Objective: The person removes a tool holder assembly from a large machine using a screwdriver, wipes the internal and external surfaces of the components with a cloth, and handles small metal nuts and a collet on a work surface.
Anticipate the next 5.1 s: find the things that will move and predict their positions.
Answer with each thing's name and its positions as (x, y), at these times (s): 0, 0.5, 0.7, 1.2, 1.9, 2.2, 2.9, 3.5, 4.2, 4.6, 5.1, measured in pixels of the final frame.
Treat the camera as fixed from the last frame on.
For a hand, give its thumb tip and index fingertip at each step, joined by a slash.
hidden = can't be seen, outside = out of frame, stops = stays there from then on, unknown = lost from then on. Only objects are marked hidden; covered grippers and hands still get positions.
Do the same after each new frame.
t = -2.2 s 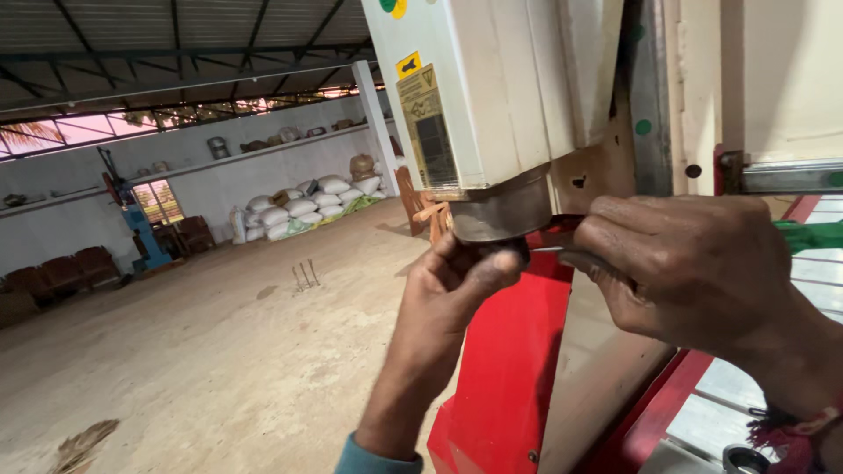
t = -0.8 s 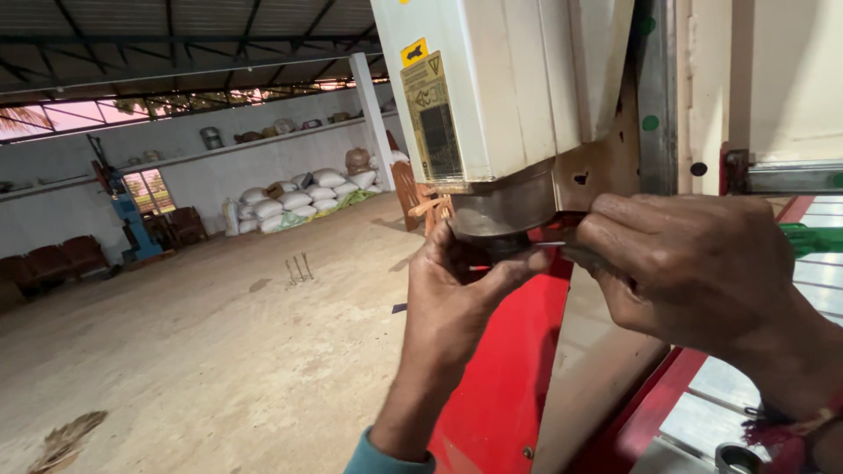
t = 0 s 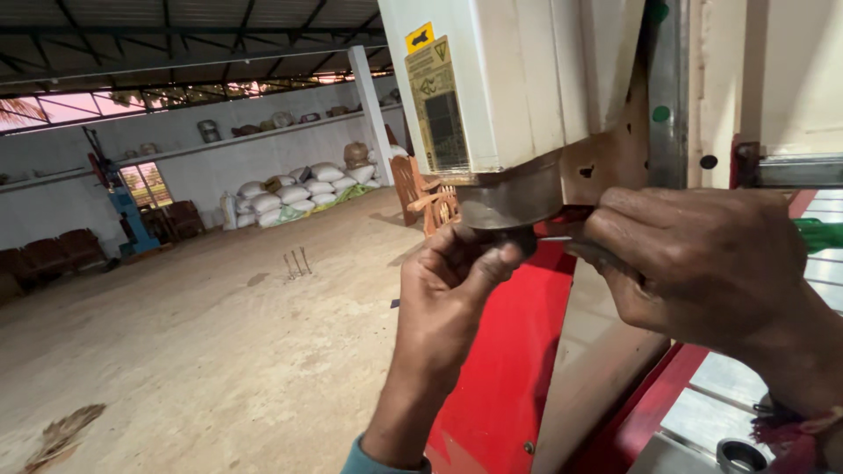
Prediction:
left hand: (514, 245)/(512, 223) (536, 255)/(517, 233) (506, 246)/(519, 227) (509, 253)/(522, 234) (533, 253)/(513, 219) (522, 256)/(518, 238) (523, 254)/(516, 218) (525, 257)/(518, 229) (516, 252)/(523, 234) (514, 250)/(515, 229) (508, 252)/(524, 231)

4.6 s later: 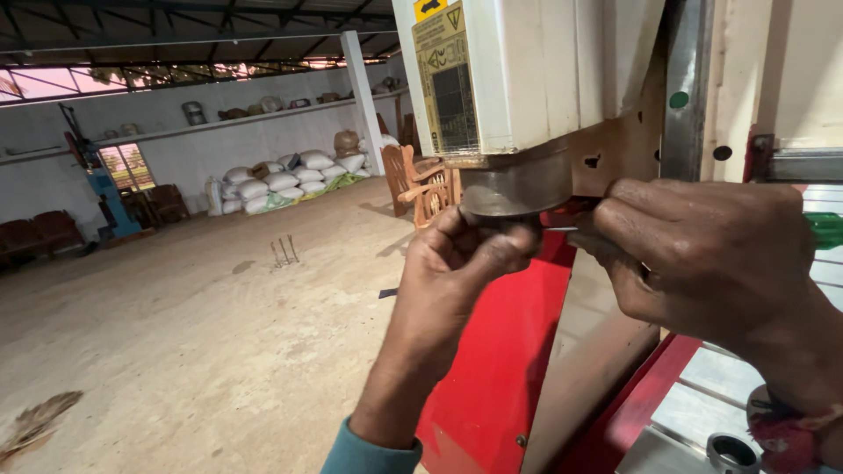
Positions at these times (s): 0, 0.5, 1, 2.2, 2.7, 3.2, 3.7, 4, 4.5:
left hand: (517, 235)/(518, 212) (511, 236)/(528, 214) (504, 241)/(525, 219) (546, 240)/(525, 205) (534, 234)/(517, 218) (522, 225)/(509, 209) (492, 234)/(511, 214) (525, 239)/(508, 228) (533, 244)/(513, 227)
right hand: (588, 234)/(608, 229) (594, 232)/(615, 224) (597, 234)/(620, 230) (611, 239)/(578, 216) (606, 235)/(596, 226) (606, 235)/(599, 224) (600, 239)/(596, 230) (609, 240)/(606, 227) (615, 240)/(598, 228)

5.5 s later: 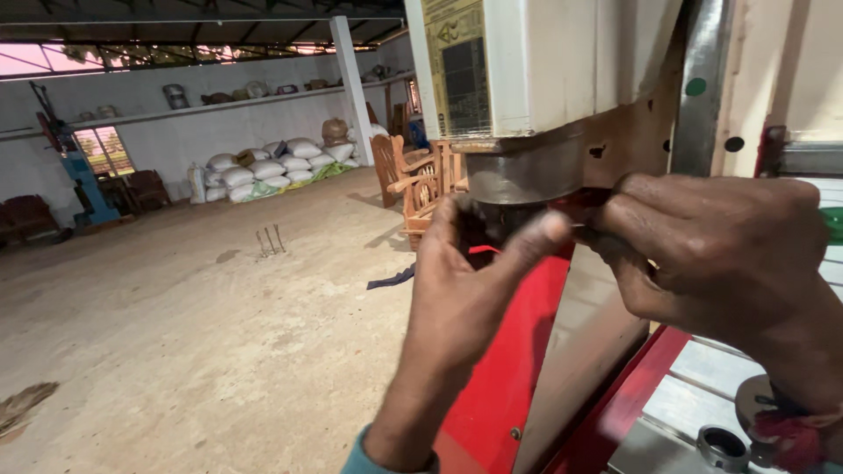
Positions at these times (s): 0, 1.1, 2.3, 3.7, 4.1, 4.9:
screwdriver with green handle and yellow shaft: (731, 225) (732, 223) (735, 222) (739, 226) (726, 230) (727, 253)
black threaded spindle shaft: (524, 219) (529, 217) (529, 216) (529, 215) (530, 224) (545, 214)
left hand: (543, 234)/(516, 196) (519, 223)/(531, 210) (509, 220)/(497, 204) (551, 228)/(491, 231) (509, 221)/(527, 210) (554, 336)/(565, 299)
right hand: (599, 228)/(579, 205) (594, 232)/(599, 213) (591, 238)/(604, 223) (590, 237)/(589, 217) (588, 252)/(605, 233) (627, 275)/(631, 271)

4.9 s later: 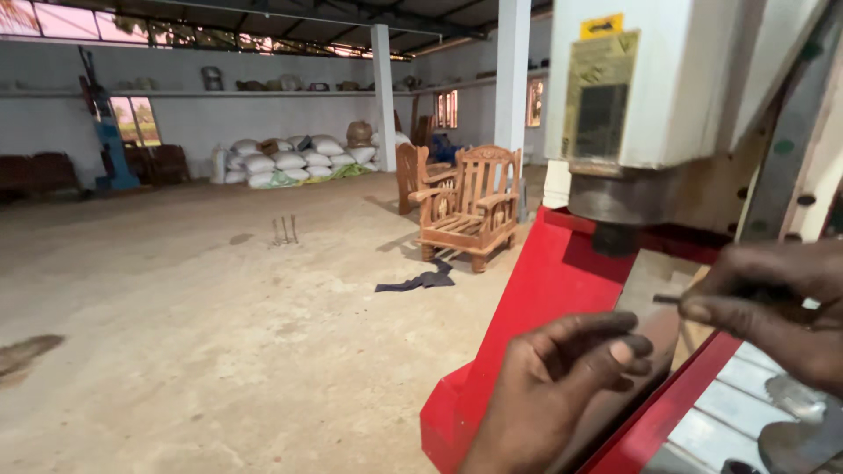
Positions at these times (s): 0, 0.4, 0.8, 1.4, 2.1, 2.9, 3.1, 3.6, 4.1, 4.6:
screwdriver with green handle and yellow shaft: (784, 302) (781, 389) (840, 458) outside (738, 413) (714, 366) (723, 335) (725, 336) (721, 343) (734, 346)
left hand: (625, 348)/(632, 319) (634, 386)/(644, 369) (680, 435)/(675, 410) (660, 414)/(654, 418) (587, 274)/(585, 258) (623, 244)/(645, 257) (659, 269)/(676, 269) (682, 269)/(702, 271) (660, 272)/(683, 279) (685, 267)/(717, 284)
right hand: (684, 308)/(687, 306) (680, 378)/(678, 378) (711, 443)/(711, 423) outside/(714, 452) (758, 439)/(742, 392) (705, 376)/(692, 337) (701, 340)/(689, 293) (709, 335)/(709, 298) (709, 347)/(706, 302) (722, 346)/(719, 306)

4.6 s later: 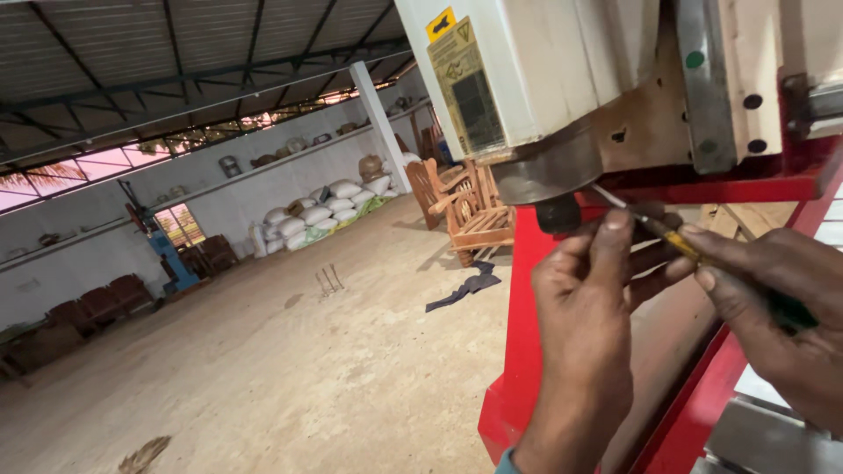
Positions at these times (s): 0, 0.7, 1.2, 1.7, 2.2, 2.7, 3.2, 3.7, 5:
screwdriver with green handle and yellow shaft: (718, 270) (704, 276) (697, 275) (677, 272) (642, 318) (649, 307) (632, 312) (646, 338) (753, 311)
black threaded spindle shaft: (558, 215) (556, 210) (562, 208) (564, 210) (563, 212) (568, 212) (564, 221) (558, 211) (591, 178)
left hand: (614, 213)/(657, 218) (552, 210)/(575, 197) (553, 214)/(549, 202) (548, 215)/(567, 205) (551, 220)/(563, 206) (553, 221)/(567, 201) (557, 233)/(555, 217) (536, 227)/(547, 207) (581, 248)/(599, 257)
right hand: (706, 274)/(688, 232) (688, 287)/(676, 244) (691, 288)/(676, 245) (664, 283)/(657, 240) (613, 244)/(604, 214) (615, 251)/(619, 221) (605, 270)/(605, 238) (586, 305)/(568, 269) (689, 300)/(686, 303)

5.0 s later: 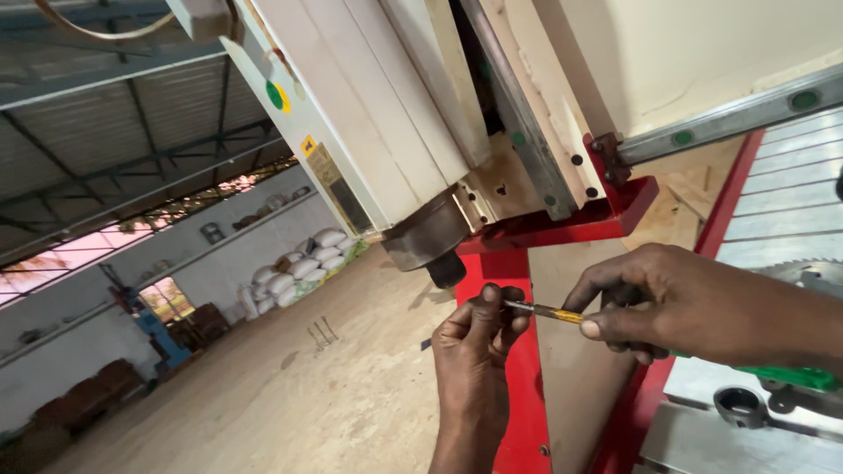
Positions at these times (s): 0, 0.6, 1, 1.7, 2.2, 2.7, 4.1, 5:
screwdriver with green handle and yellow shaft: (630, 332) (617, 277) (610, 260) (619, 266) (629, 268) (610, 282) (816, 455) outside
left hand: (488, 293)/(507, 297) (455, 250)/(454, 259) (447, 245)/(454, 248) (464, 271)/(475, 272) (458, 289)/(476, 286) (465, 279)/(470, 283) (572, 349)/(598, 355) (723, 471)/(719, 450)
right hand: (576, 330)/(582, 329) (615, 301)/(602, 276) (602, 288)/(587, 264) (643, 300)/(612, 262) (665, 300)/(639, 272) (620, 288)/(608, 285) (812, 466)/(798, 440) (756, 429)/(790, 405)

